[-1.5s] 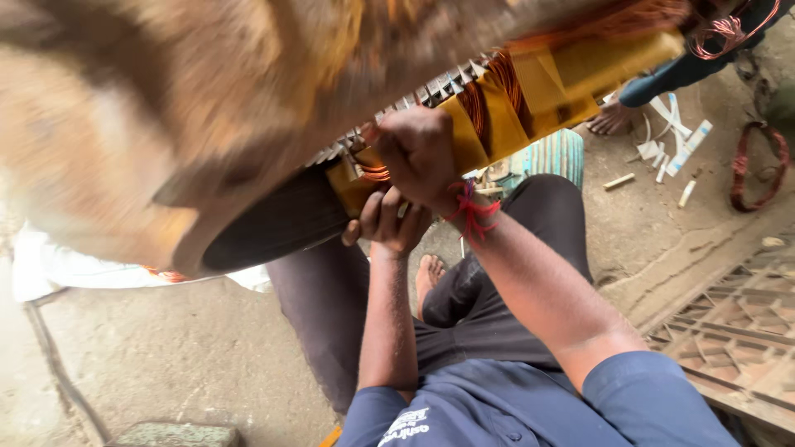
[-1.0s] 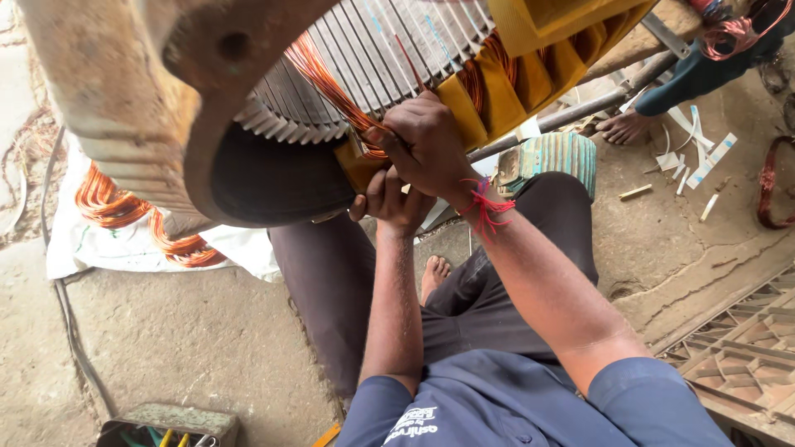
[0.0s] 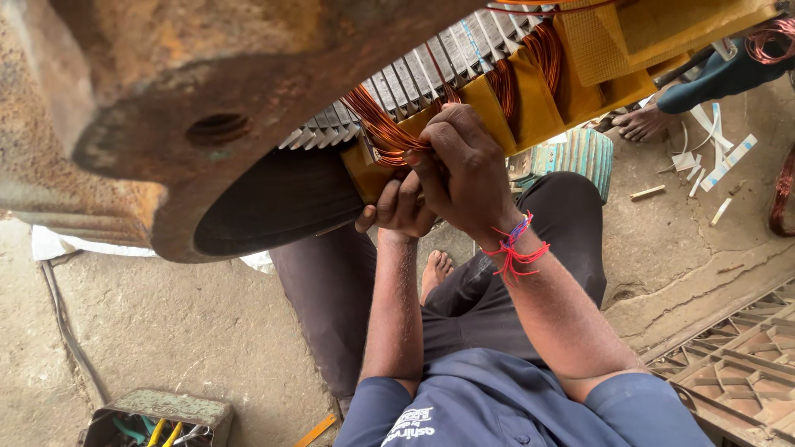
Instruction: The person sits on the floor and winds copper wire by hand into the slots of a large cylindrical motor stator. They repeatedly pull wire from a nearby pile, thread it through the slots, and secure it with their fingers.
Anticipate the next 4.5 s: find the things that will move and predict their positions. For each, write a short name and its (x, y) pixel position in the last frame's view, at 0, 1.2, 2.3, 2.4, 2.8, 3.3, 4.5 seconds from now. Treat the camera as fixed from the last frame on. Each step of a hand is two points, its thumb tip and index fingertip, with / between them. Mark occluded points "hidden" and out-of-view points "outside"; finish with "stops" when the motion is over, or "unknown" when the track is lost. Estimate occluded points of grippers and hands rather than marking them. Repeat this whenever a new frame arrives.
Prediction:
copper wire coil: (385, 134) (374, 126) (365, 123) (364, 122) (367, 123) (365, 120) (360, 135)
left hand: (444, 170)/(434, 162) (447, 172)/(434, 160) (451, 166)/(434, 167) (451, 167)/(433, 167) (451, 168)/(433, 167) (452, 169)/(431, 165) (436, 165)/(417, 159)
right hand: (413, 147)/(427, 142) (406, 143)/(419, 142) (397, 128)/(405, 135) (398, 130)/(405, 137) (398, 130)/(406, 139) (393, 138)/(409, 137) (406, 164)/(417, 162)

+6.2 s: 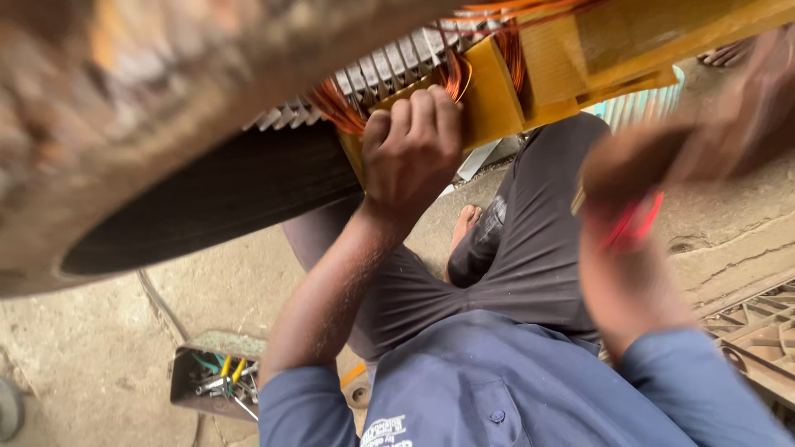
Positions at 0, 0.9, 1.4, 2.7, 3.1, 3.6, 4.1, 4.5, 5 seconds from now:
copper wire coil: (348, 114) (338, 112) (333, 110) (340, 115) (343, 121) (341, 125) (336, 114) (327, 119) (335, 101)
left hand: (449, 102)/(431, 94) (421, 116)/(408, 119) (438, 112)/(424, 117) (444, 104)/(427, 108) (439, 109)/(426, 100) (435, 120)/(423, 110) (431, 117)/(424, 114) (427, 129)/(418, 127) (425, 151)/(420, 143)

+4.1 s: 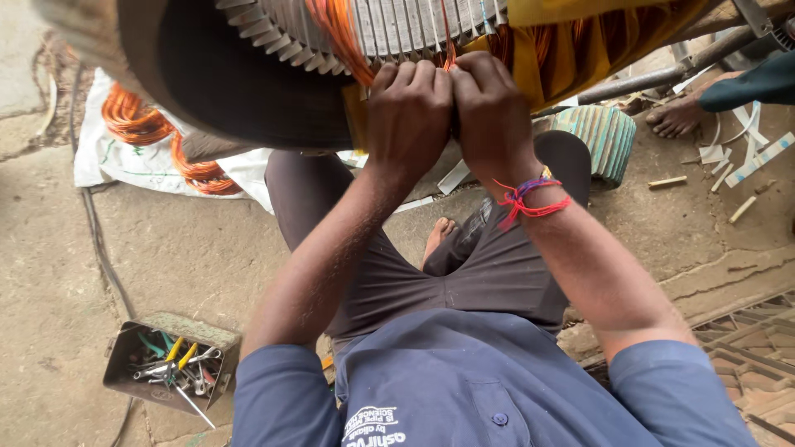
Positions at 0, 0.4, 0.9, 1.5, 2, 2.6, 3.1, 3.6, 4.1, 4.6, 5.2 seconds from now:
copper wire coil: (358, 67) (349, 70) (359, 55) (370, 37) (376, 46) (368, 51) (366, 51) (367, 54) (364, 54) (368, 49) (368, 68)
left hand: (443, 87)/(437, 83) (439, 93)/(430, 92) (432, 118)/(428, 112) (451, 60)/(444, 54) (461, 62)/(447, 78) (465, 54)/(448, 65) (453, 59)/(446, 67) (450, 57)/(439, 62) (458, 59)/(445, 53) (441, 60)/(434, 63) (444, 75)/(438, 76)
right hand: (458, 94)/(453, 73) (454, 96)/(453, 91) (465, 120)/(465, 113) (463, 66)/(459, 38) (471, 67)/(461, 49) (477, 74)/(465, 53) (476, 75)/(468, 57) (470, 58)/(454, 41) (470, 66)/(457, 34) (451, 69)/(441, 33) (437, 75)/(443, 53)

